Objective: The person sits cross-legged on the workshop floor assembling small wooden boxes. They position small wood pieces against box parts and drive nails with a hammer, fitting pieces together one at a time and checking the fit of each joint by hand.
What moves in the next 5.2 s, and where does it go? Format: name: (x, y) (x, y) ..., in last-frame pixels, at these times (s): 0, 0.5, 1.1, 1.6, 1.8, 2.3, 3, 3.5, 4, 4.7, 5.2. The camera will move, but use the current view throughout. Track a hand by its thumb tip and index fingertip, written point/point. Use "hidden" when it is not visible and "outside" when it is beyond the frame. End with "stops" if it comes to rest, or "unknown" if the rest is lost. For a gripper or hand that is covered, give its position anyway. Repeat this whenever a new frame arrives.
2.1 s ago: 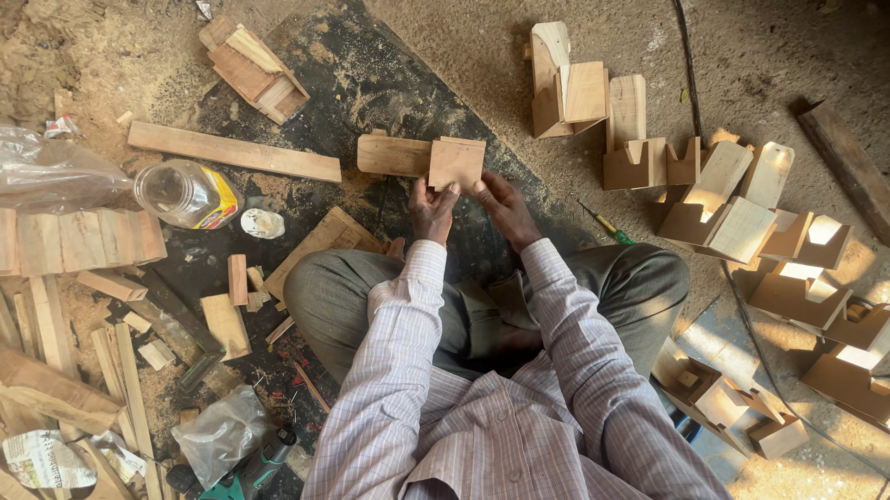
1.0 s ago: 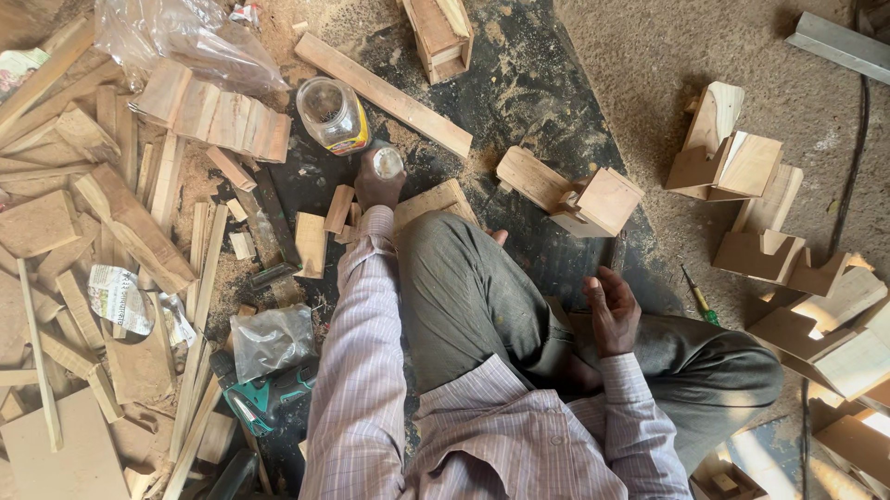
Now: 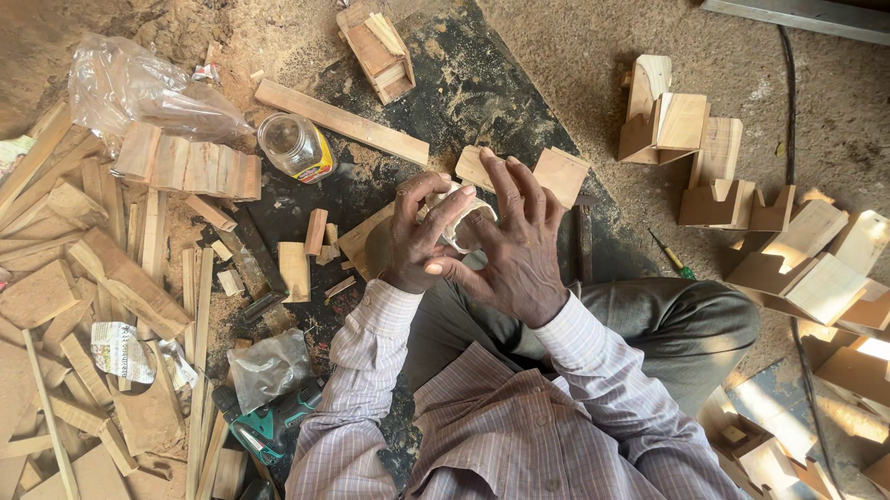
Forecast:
small square wooden panel: (559, 176) (559, 176) (559, 176) (559, 176) (559, 176) (559, 179) (571, 175) (579, 195) stops
small white glue cup: (463, 219) (467, 221) (407, 189) (344, 201) stops
left hand: (480, 237)/(467, 191) (483, 227)/(464, 188) (433, 190)/(396, 157) (365, 198)/(323, 182) (347, 200)/(314, 175) (552, 179)/(522, 156) (556, 156)/(550, 168) (555, 215)/(554, 192) stops
right hand: (428, 271)/(464, 215) (445, 287)/(463, 235) (497, 284)/(500, 253) (543, 271)/(552, 242) (574, 243)/(617, 214) (552, 205)/(610, 191) (550, 209)/(618, 191) (549, 240)/(593, 199) (574, 231)/(600, 195) (539, 251)/(601, 190) (554, 243)/(580, 200)

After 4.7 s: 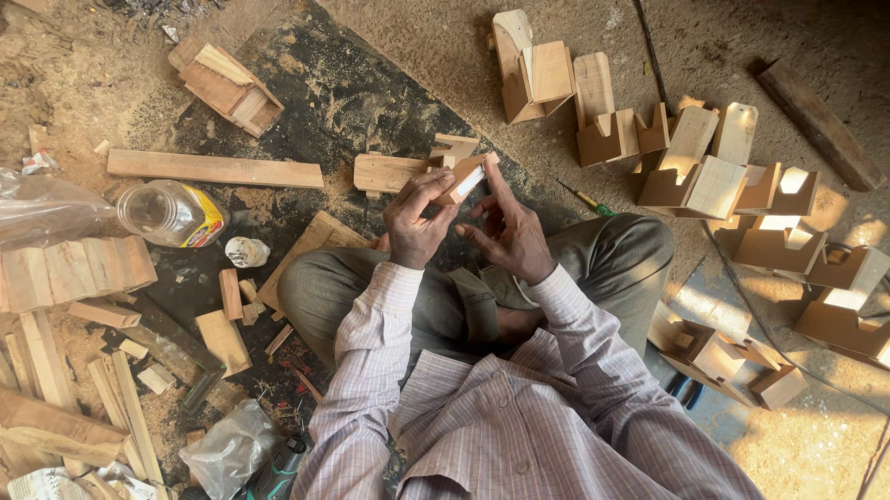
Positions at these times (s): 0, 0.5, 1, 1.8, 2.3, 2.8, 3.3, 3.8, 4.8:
small square wooden panel: (466, 179) (468, 179) (453, 181) (109, 347) (153, 374) (167, 367) (170, 363) (163, 340) (181, 340)
left hand: (458, 197)/(450, 177) (460, 200)/(450, 179) (452, 200)/(443, 176) (190, 346)/(174, 345) (222, 384)/(210, 386) (237, 380)/(227, 382) (234, 378)/(227, 378) (243, 351)/(233, 341) (258, 322)/(259, 302)
right hand: (458, 234)/(494, 157) (469, 221)/(476, 174) (477, 209)/(497, 153) (306, 240)/(273, 214) (314, 260)/(296, 246) (313, 260)/(305, 242) (322, 258)/(302, 243) (296, 252)/(269, 239) (319, 313)/(249, 297)

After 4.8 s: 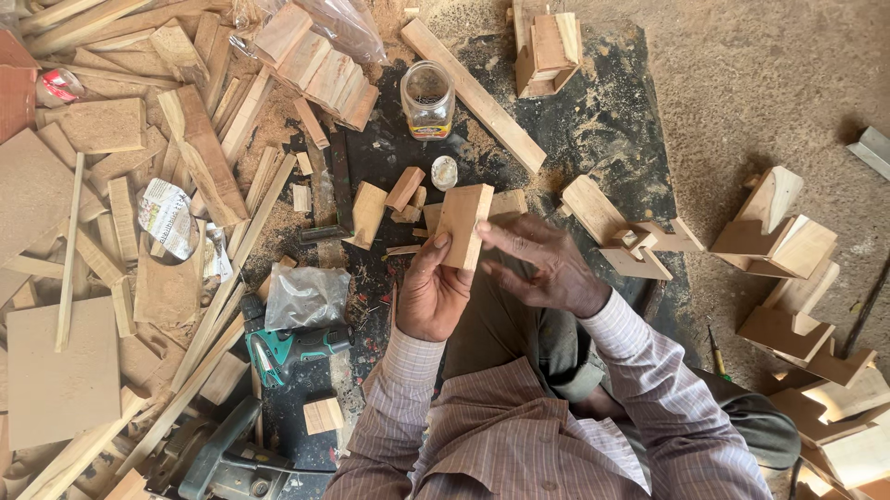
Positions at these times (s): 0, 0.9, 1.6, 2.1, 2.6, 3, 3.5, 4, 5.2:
small square wooden panel: (463, 226) (490, 234) (502, 238) (520, 253) (566, 249) (629, 236) (624, 251) (621, 247) (618, 245)
left hand: (435, 238)/(446, 224) (462, 245)/(473, 228) (477, 251)/(485, 226) (499, 261)/(510, 234) (541, 252)/(542, 237) (633, 222)/(622, 218) (624, 239)/(618, 234) (617, 253)/(610, 231) (607, 252)/(613, 226)
right hand: (489, 274)/(481, 226) (540, 241)/(516, 224) (541, 236)/(551, 202) (549, 243)/(589, 222) (641, 298)/(717, 285) (629, 292)/(694, 291) (628, 281)/(673, 280) (629, 276)/(665, 278) (629, 268)/(653, 276)

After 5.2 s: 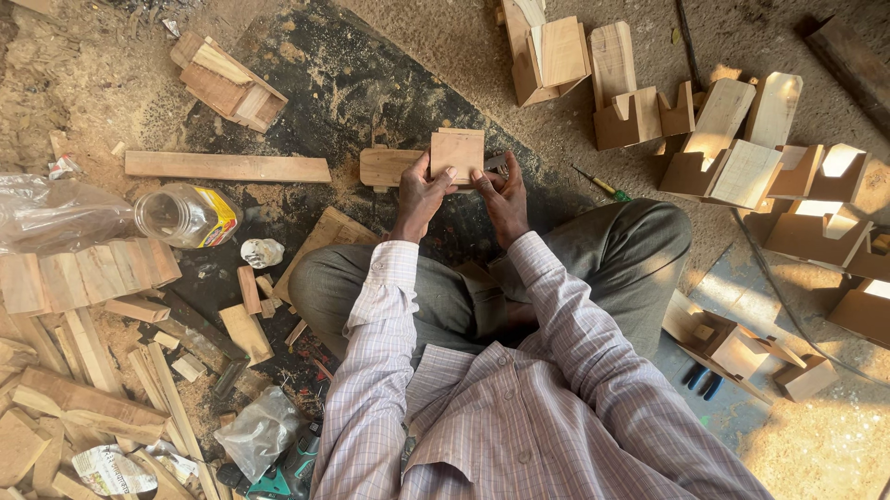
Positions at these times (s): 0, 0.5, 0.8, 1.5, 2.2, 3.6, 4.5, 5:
left hand: (452, 172)/(440, 144) (449, 160)/(430, 144) (450, 130)/(436, 124) (453, 129)/(450, 124) (452, 130)/(452, 129) (459, 132)/(455, 133) (451, 172)/(445, 166) (449, 170)/(444, 167)
right hand: (474, 172)/(509, 151) (493, 154)/(528, 143) (487, 130)/(521, 105) (485, 132)/(517, 103) (486, 132)/(505, 110) (482, 178)/(506, 154) (469, 180)/(513, 156) (466, 178)/(510, 154)

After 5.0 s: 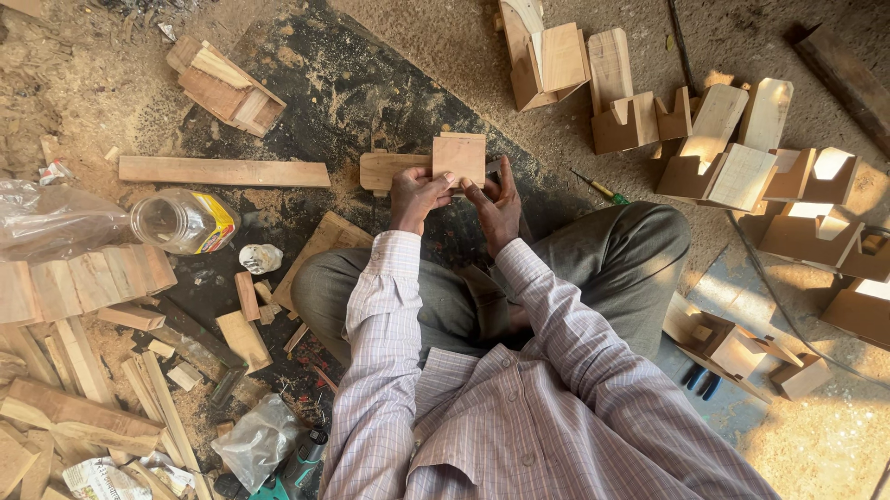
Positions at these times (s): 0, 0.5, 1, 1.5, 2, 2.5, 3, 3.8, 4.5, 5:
partly built wooden box with long rounded back: (412, 167) (413, 166) (413, 165) (395, 172) (395, 173) (397, 172) (432, 140) (440, 164) stops
left hand: (447, 175)/(441, 171) (449, 175)/(439, 171) (447, 174)/(438, 170) (445, 151)/(432, 144) (449, 133)/(445, 138) (448, 131)/(449, 143) (448, 132)/(451, 152) (463, 172)/(451, 184) (430, 215)/(427, 200) (287, 340)/(276, 341)
right hand: (464, 182)/(507, 159) (478, 182)/(505, 155) (473, 179)/(504, 157) (492, 120)/(515, 97) (482, 127)/(502, 104) (486, 123)/(504, 108) (489, 136)/(522, 104) (472, 200)/(507, 143) (509, 197)/(510, 166) (508, 202)/(528, 131)

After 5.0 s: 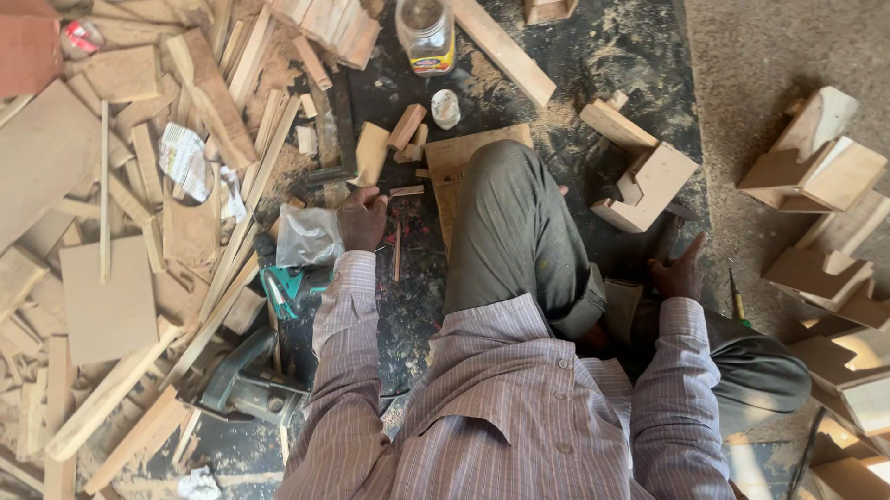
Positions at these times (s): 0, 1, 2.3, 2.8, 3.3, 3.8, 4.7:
hammer with worn wooden handle: (667, 243) (668, 242) (752, 286) (782, 294) (778, 295) (791, 294) (741, 264)
left hand: (385, 193)/(376, 186) (362, 215)/(362, 211) (624, 216)/(633, 211) (605, 220)/(613, 209) (601, 221)/(609, 207) (600, 219)/(606, 205) (605, 227)/(612, 209)
right hand: (642, 254)/(716, 218) (649, 246)/(715, 223) (656, 300)/(679, 289) (664, 303)/(690, 296) (652, 301)/(675, 294) (661, 303)/(685, 291) (631, 292)/(666, 265)

